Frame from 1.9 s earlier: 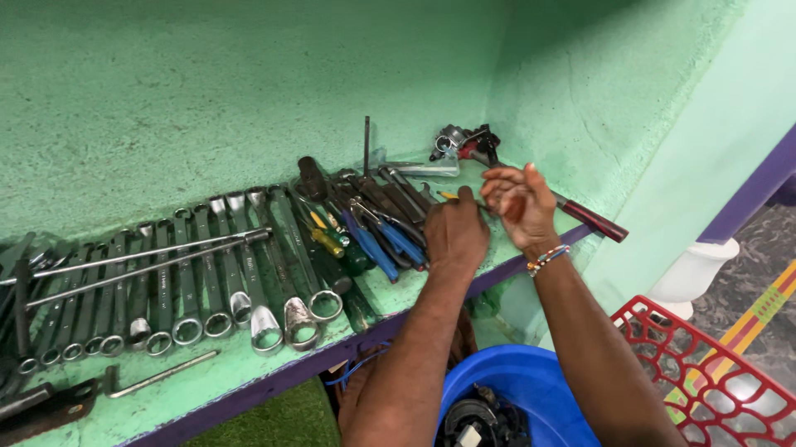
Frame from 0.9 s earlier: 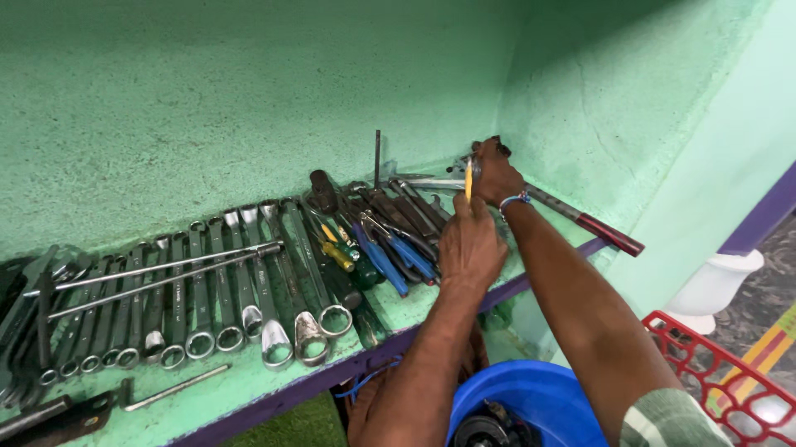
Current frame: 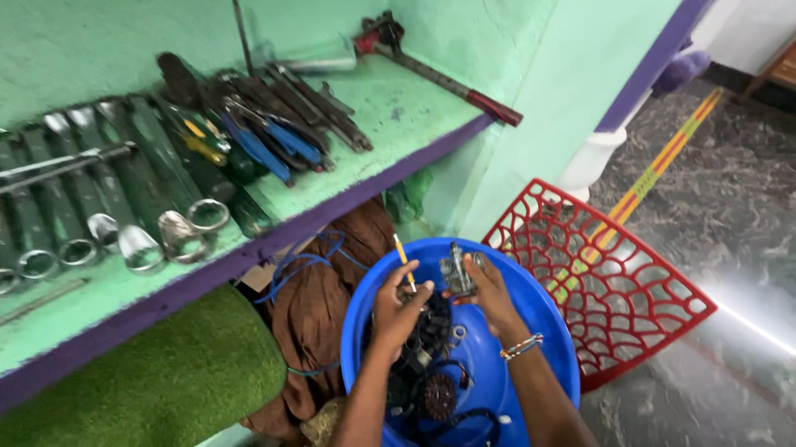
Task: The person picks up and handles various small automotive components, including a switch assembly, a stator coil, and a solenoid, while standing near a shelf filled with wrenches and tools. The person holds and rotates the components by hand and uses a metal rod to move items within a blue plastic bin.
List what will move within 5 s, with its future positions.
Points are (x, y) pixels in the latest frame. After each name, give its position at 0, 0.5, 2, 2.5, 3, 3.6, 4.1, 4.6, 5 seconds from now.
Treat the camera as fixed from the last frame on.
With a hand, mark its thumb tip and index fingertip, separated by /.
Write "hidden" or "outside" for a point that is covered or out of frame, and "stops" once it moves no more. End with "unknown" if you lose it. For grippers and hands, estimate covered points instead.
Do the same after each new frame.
yellow pencil-like tool: (404, 262) (434, 307) hidden hidden hidden hidden hidden hidden hidden
silver metal engine component: (458, 271) (458, 302) (476, 370) stops
red-headed claw hammer: (438, 78) (438, 78) (438, 78) (438, 78) (438, 78) (432, 80) (429, 103) (426, 112) (439, 115)
left hand: (431, 286)/(418, 263) (442, 325)/(431, 312) outside/(442, 437) (445, 299)/(451, 289) (437, 120)/(431, 84) (430, 126)/(416, 84) (433, 133)/(418, 98) (413, 98)/(380, 44) (401, 95)/(374, 43)
right hand: (467, 258)/(452, 263) (445, 310)/(458, 303) (438, 330)/(442, 318) (447, 281)/(439, 281) (447, 114)/(450, 93) (442, 97)/(440, 82) (442, 113)/(435, 98) (374, 53)/(381, 25) (378, 32)/(390, 20)

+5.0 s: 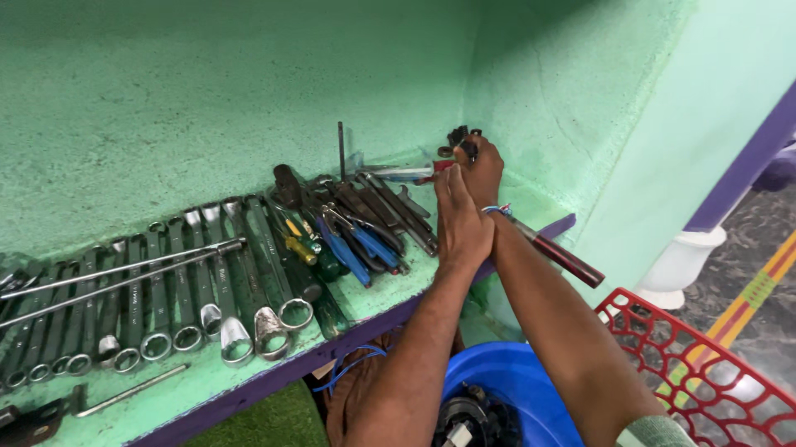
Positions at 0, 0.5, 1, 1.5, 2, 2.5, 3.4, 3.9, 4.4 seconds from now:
black switch assembly: (466, 149) (504, 208) (511, 399) (477, 424) (504, 442) outside hidden hidden hidden
left hand: (476, 206)/(455, 164) (496, 223)/(492, 198) (514, 409)/(501, 383) (484, 425)/(476, 419) outside/(486, 411) outside (511, 373)/(491, 383) (501, 311)/(497, 276) (501, 310)/(495, 290)
right hand: (457, 148)/(468, 138) (517, 189)/(503, 186) (510, 382)/(504, 374) (538, 390)/(524, 394) (524, 406)/(518, 418) (508, 423)/(516, 437) (517, 388)/(509, 377) (542, 259)/(552, 253) (528, 269)/(541, 273)

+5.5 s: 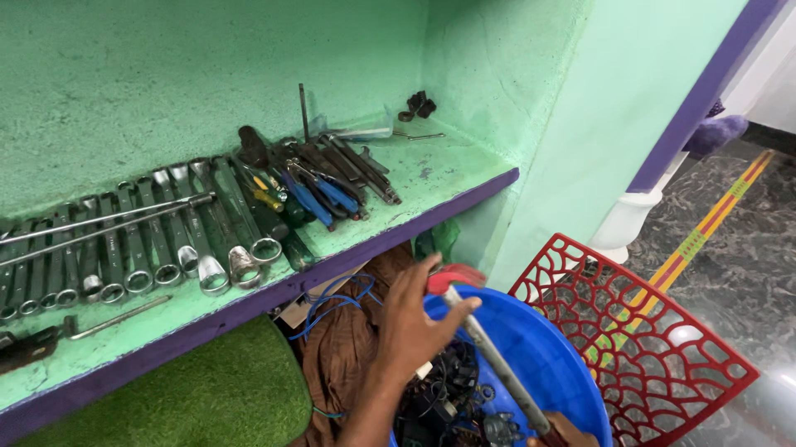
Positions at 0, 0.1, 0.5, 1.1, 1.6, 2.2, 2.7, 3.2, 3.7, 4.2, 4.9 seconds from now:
red-headed claw hammer: (500, 364) (497, 372) (530, 369) (560, 330) (524, 310) (481, 307) (494, 315) (489, 330) (486, 311) stops
left hand: (475, 301)/(424, 242) (459, 295)/(428, 259) (454, 316)/(438, 319) (468, 325)/(465, 309) (457, 357)/(447, 344) (407, 324)/(387, 308) (412, 308)/(402, 292) (481, 321)/(471, 297) (477, 236)/(475, 215) (445, 164)/(430, 140) (431, 124)/(402, 95)
right hand: (528, 426)/(536, 414) (530, 434)/(536, 421) (555, 395)/(568, 374) (550, 347)/(572, 328) (481, 343)/(482, 339) (473, 349)/(479, 346) (478, 354)/(483, 355) (479, 362)/(486, 356) (495, 291)/(499, 286) (433, 138)/(437, 124) (422, 147)/(424, 136)

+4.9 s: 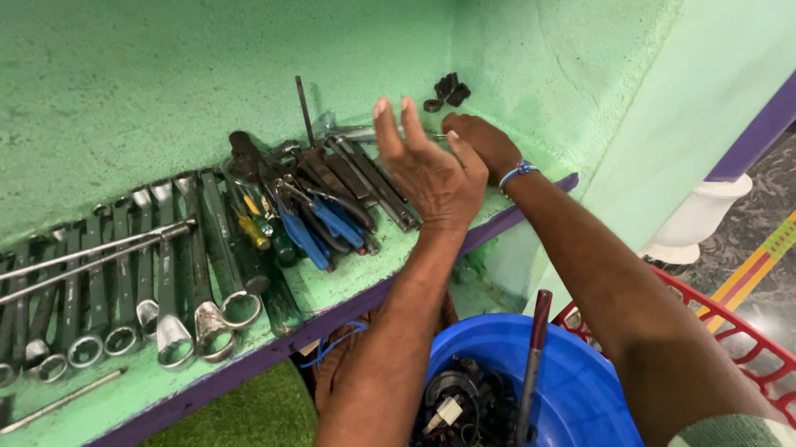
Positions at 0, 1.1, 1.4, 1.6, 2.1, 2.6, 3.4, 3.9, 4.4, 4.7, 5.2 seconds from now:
long silver bolt: (438, 135) (428, 110) (433, 114) (436, 117) (463, 159) (479, 372) (493, 421) (509, 422) (516, 445) hidden hidden
short silver metal pin: hidden hidden (448, 103) (458, 109) (484, 167) (505, 401) (523, 418) (525, 396) (521, 399) (540, 416) (558, 408)
left hand: (453, 132)/(409, 97) (462, 160)/(435, 136) (457, 160)/(426, 141) (455, 159)/(426, 144) (475, 162)/(463, 157) (484, 371)/(499, 373) (501, 405)/(501, 407) (516, 411)/(511, 396) (525, 426)/(505, 405) outside/(521, 435) (550, 402)/(544, 399)
right hand: (445, 150)/(447, 134) (434, 121)/(443, 109) (456, 116)/(447, 120) (458, 123)/(451, 125) (478, 183)/(464, 164) (522, 359)/(480, 376) (535, 360)/(509, 374) (537, 365)/(506, 365) (513, 408)/(506, 392) (533, 403)/(525, 389) (551, 393)/(547, 378)

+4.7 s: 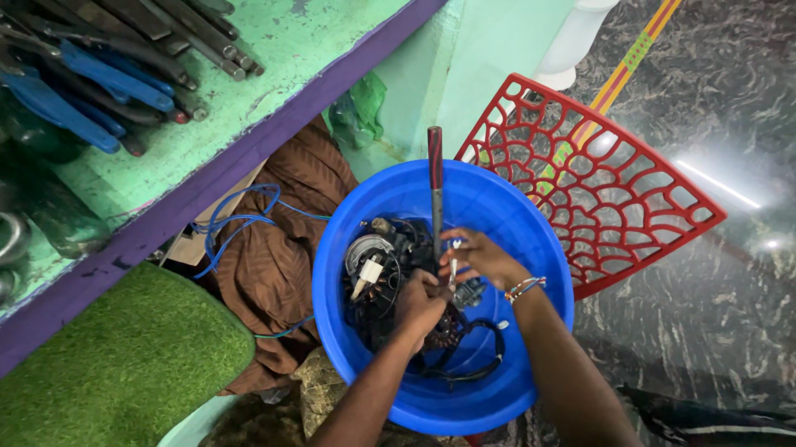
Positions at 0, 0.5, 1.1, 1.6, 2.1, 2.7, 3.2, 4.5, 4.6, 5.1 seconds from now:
short silver metal pin: (454, 263) (471, 253) hidden hidden hidden hidden hidden hidden hidden hidden
left hand: (452, 290)/(439, 284) (462, 249)/(457, 248) (460, 243)/(453, 244) (472, 236)/(463, 230) (455, 34)/(454, 12) outside outside outside outside outside
right hand: (446, 255)/(439, 244) (464, 242)/(460, 231) (459, 244)/(455, 238) (465, 233)/(458, 225) (468, 100)/(458, 95) outside outside outside outside outside

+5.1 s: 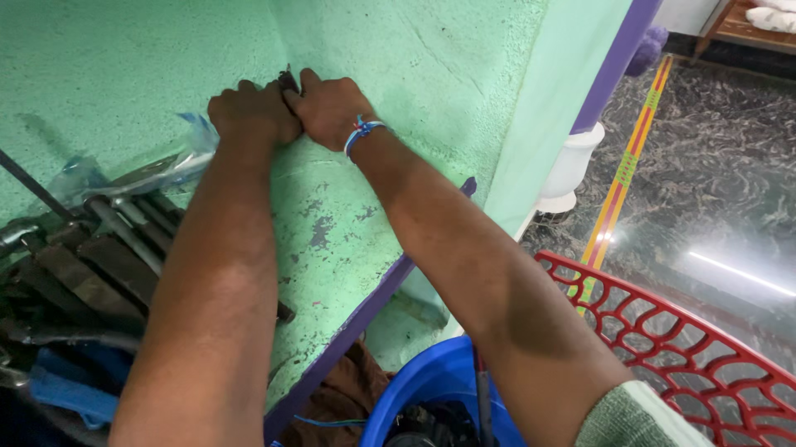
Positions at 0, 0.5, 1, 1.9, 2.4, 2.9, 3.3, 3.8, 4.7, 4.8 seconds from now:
small black block component: (287, 87) (299, 108) (316, 129) (461, 399) (475, 444) outside outside outside (450, 439) (446, 441)
small dark coil spring: hidden hidden hidden (497, 390) (506, 439) (514, 426) (519, 417) (522, 414) (503, 420) (494, 423)
left hand: (293, 113)/(274, 94) (307, 132)/(270, 83) (316, 159)/(305, 131) (463, 389)/(461, 351) outside/(475, 419) (476, 441)/(476, 419) (481, 443)/(477, 442) (481, 443)/(472, 438) (454, 436)/(439, 412) (452, 437)/(435, 410)
right hand: (308, 113)/(290, 92) (308, 134)/(304, 102) (321, 160)/(308, 128) (467, 391)/(472, 351) (503, 419)/(479, 417) (528, 416)/(501, 392) (529, 418)/(504, 391) (533, 400)/(506, 397) (494, 420)/(488, 415) (488, 432)/(479, 420)

